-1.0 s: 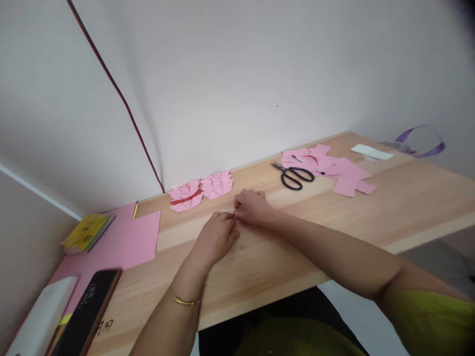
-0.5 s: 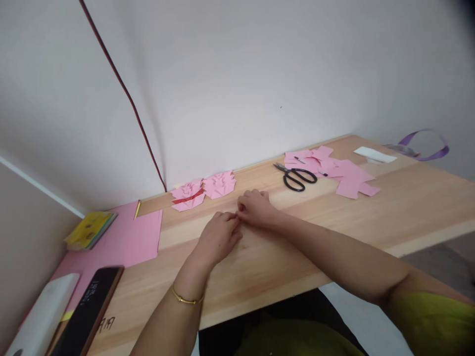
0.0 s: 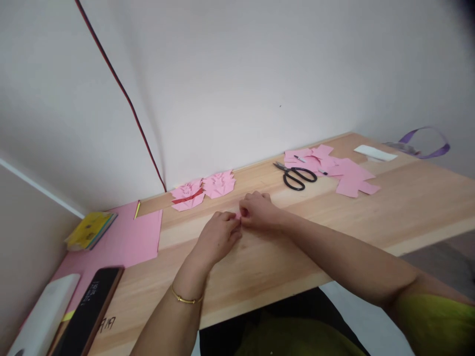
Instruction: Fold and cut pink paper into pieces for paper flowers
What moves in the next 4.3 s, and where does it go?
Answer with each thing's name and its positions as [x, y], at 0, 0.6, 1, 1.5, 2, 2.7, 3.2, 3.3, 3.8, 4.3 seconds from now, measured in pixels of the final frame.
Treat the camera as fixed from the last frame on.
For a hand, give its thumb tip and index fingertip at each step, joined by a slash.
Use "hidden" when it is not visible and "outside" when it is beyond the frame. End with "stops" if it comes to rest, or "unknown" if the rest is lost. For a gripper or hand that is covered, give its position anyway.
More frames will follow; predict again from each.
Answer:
left hand: [239, 231]/[242, 230] [239, 232]/[242, 229] [240, 232]/[242, 230] [238, 232]/[239, 236] [227, 229]/[222, 240] [242, 238]/[235, 223] [239, 236]/[233, 227] [238, 236]/[233, 227] [238, 236]/[233, 224] [241, 237]/[236, 221]
right hand: [244, 216]/[246, 214] [250, 218]/[252, 217] [249, 215]/[245, 214] [244, 216]/[241, 221] [245, 217]/[239, 219] [245, 215]/[242, 221] [243, 217]/[244, 221] [244, 216]/[243, 219] [243, 220]/[238, 221] [248, 209]/[250, 213]

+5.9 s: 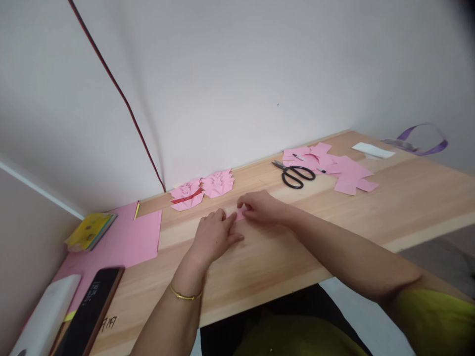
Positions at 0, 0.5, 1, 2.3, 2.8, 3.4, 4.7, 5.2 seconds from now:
small folded pink paper piece: [239, 215] [232, 216] [230, 218] [229, 216] [232, 215] [229, 217] [231, 217] [226, 204]
left hand: [242, 236]/[237, 218] [238, 238]/[238, 225] [226, 232]/[221, 242] [231, 230]/[223, 237] [241, 235]/[236, 226] [230, 231]/[222, 240] [224, 224]/[222, 222] [230, 210]/[228, 204]
right hand: [248, 211]/[243, 211] [240, 215]/[238, 216] [242, 215]/[238, 215] [240, 213]/[237, 213] [239, 212]/[237, 213] [240, 213]/[237, 213] [245, 215]/[243, 213] [234, 212]/[239, 213]

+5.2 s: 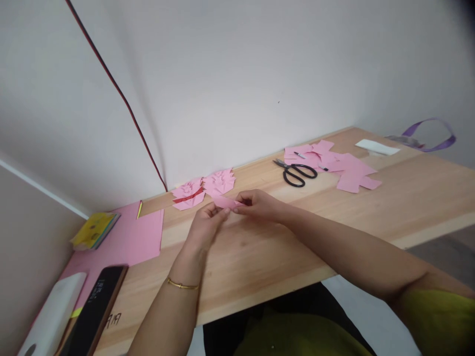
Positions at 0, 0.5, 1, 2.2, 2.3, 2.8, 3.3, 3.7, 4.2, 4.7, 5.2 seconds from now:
left hand: [230, 209]/[229, 204] [230, 210]/[229, 215] [232, 211]/[229, 219] [227, 207]/[227, 210] [227, 207]/[228, 210] [232, 209]/[230, 211] [230, 208]/[228, 214] [230, 208]/[227, 215] [229, 208]/[227, 214] [228, 208]/[226, 215] [229, 206]/[228, 210]
right hand: [234, 211]/[240, 212] [235, 205]/[243, 210] [235, 205]/[245, 210] [232, 206]/[234, 205] [232, 205]/[235, 205] [233, 202]/[234, 199] [233, 202]/[232, 200] [234, 202]/[234, 202] [234, 202]/[234, 201] [233, 202]/[231, 198] [232, 206]/[231, 203]

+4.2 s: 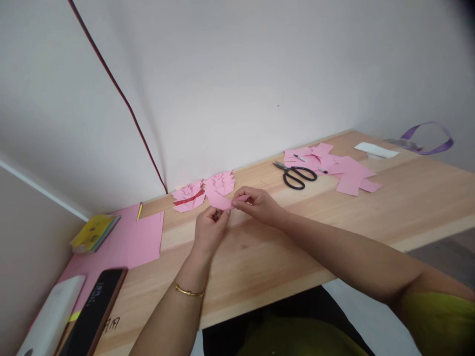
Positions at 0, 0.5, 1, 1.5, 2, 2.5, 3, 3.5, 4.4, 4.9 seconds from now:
small folded pink paper piece: [226, 202] [226, 202] [226, 200] [226, 200] [227, 200] [226, 200] [229, 198] [231, 204] [232, 203] [235, 207]
right hand: [234, 204]/[235, 204] [234, 204]/[232, 200] [233, 208]/[232, 206] [232, 208]/[235, 210] [232, 208]/[236, 210] [233, 209]/[237, 211] [232, 211]/[241, 213] [232, 212]/[244, 215] [231, 211]/[241, 214] [231, 212]/[230, 210]

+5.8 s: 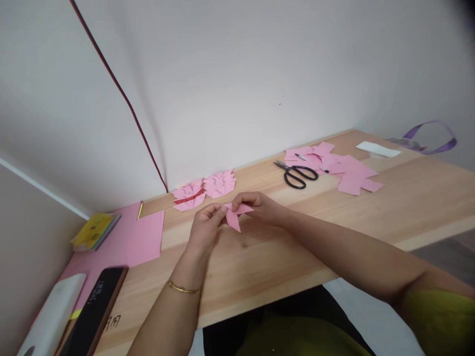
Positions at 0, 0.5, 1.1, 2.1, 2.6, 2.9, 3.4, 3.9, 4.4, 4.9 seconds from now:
small folded pink paper piece: [235, 214] [232, 211] [234, 204] [232, 201] [229, 203] [229, 202] [233, 205] [233, 204] [236, 202] [233, 198]
left hand: [227, 209]/[229, 211] [223, 205]/[224, 212] [236, 212]/[234, 219] [234, 210]/[234, 214] [232, 208]/[229, 214] [231, 210]/[227, 215] [236, 212]/[230, 217] [238, 212]/[233, 216] [239, 213]/[235, 212] [235, 206]/[234, 208]
right hand: [235, 214]/[236, 213] [235, 215]/[227, 203] [234, 205]/[237, 209] [232, 207]/[236, 211] [231, 210]/[235, 213] [231, 209]/[235, 207] [233, 210]/[235, 210] [234, 209]/[235, 208] [235, 206]/[234, 204] [234, 204]/[235, 200]

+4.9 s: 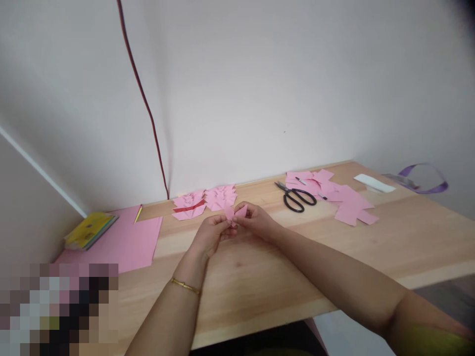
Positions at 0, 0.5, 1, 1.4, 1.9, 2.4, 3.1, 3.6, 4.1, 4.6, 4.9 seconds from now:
right hand: [235, 219]/[235, 215] [236, 222]/[235, 220] [237, 222]/[237, 219] [236, 221]/[237, 223] [234, 219]/[236, 222] [233, 221]/[234, 220] [233, 218]/[237, 224] stops

